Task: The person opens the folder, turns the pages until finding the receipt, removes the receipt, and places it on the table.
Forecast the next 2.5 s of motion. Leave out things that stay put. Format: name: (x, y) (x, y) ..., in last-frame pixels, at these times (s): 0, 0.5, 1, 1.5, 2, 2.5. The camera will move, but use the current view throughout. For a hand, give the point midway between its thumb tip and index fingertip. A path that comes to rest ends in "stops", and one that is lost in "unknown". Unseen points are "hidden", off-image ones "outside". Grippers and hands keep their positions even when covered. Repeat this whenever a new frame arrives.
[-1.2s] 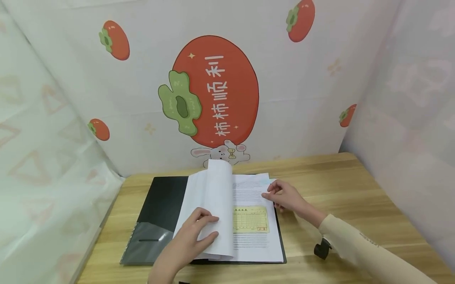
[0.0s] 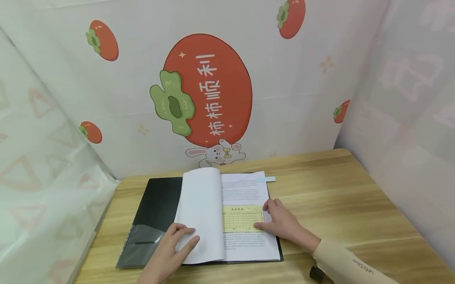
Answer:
yellow paper receipt: (243, 219) (238, 221) (237, 222) (238, 215) (250, 222) (281, 204)
left hand: (198, 237) (188, 241) (186, 243) (189, 243) (191, 233) (192, 228)
right hand: (259, 220) (259, 220) (257, 219) (259, 208) (271, 208) (303, 197)

